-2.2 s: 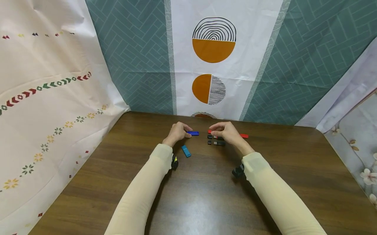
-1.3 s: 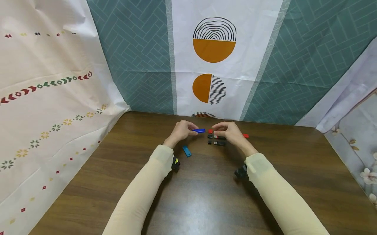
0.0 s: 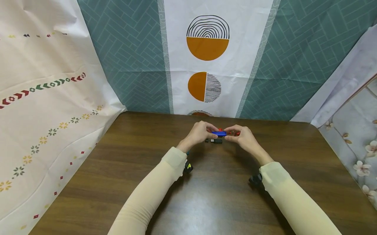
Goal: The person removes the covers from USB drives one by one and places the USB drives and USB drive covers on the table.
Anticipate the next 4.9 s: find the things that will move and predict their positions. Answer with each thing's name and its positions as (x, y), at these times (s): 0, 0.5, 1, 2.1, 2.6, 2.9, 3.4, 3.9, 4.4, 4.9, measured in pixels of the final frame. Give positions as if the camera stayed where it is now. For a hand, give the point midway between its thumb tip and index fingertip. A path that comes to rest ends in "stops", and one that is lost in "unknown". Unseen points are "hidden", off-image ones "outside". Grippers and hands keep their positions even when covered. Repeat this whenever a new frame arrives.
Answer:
dark blue USB drive: (221, 133) (224, 135) (226, 134) (232, 132) (234, 132) (235, 132) (240, 132) (240, 134) stops
dark blue USB cap: (214, 133) (217, 134) (219, 134) (216, 130) (218, 130) (221, 129) (226, 130) (229, 132) (230, 134) (231, 135)
left hand: (217, 135) (220, 135) (220, 135) (216, 132) (219, 131) (222, 130) (226, 131) (230, 133) stops
right hand: (223, 134) (224, 135) (226, 135) (234, 133) (235, 133) (237, 133) (241, 133) (242, 134) stops

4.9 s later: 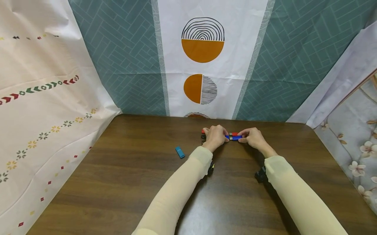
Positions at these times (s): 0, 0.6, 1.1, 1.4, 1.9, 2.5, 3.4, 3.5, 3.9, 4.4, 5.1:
left hand: (228, 138) (228, 138) (227, 138) (227, 137) (224, 134) (217, 132) (203, 133) (201, 134) (193, 136) (184, 143) (178, 149)
right hand: (237, 138) (237, 139) (237, 139) (236, 137) (234, 134) (229, 134) (218, 136) (217, 136) (212, 139) (208, 143) (203, 146)

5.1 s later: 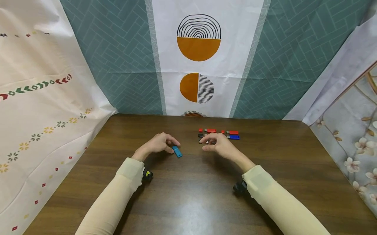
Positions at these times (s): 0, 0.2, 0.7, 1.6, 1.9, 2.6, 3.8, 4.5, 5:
light blue USB drive: (178, 153) (178, 153) (178, 154) (192, 148) (198, 145) (208, 141) (210, 136) (219, 134) (220, 134)
light blue USB cap: (175, 148) (175, 148) (174, 150) (186, 147) (192, 144) (201, 141) (203, 136) (192, 131) (202, 131)
left hand: (175, 149) (175, 150) (174, 153) (187, 149) (194, 147) (204, 142) (203, 137) (194, 132) (202, 133)
right hand: (200, 145) (200, 146) (198, 148) (205, 146) (208, 144) (209, 142) (210, 137) (219, 135) (221, 135)

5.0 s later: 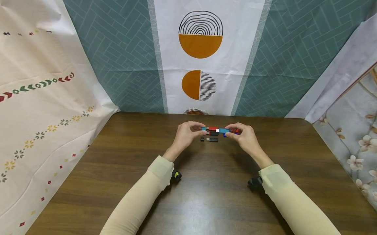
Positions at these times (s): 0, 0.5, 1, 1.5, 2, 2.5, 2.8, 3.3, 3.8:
light blue USB drive: (223, 131) (228, 130) (235, 132) (237, 136) (235, 139) stops
light blue USB cap: (204, 129) (212, 129) (220, 131) (225, 135) (226, 139) stops
left hand: (204, 131) (213, 129) (221, 132) (226, 136) (226, 140) stops
right hand: (224, 132) (229, 131) (236, 133) (238, 137) (237, 139) stops

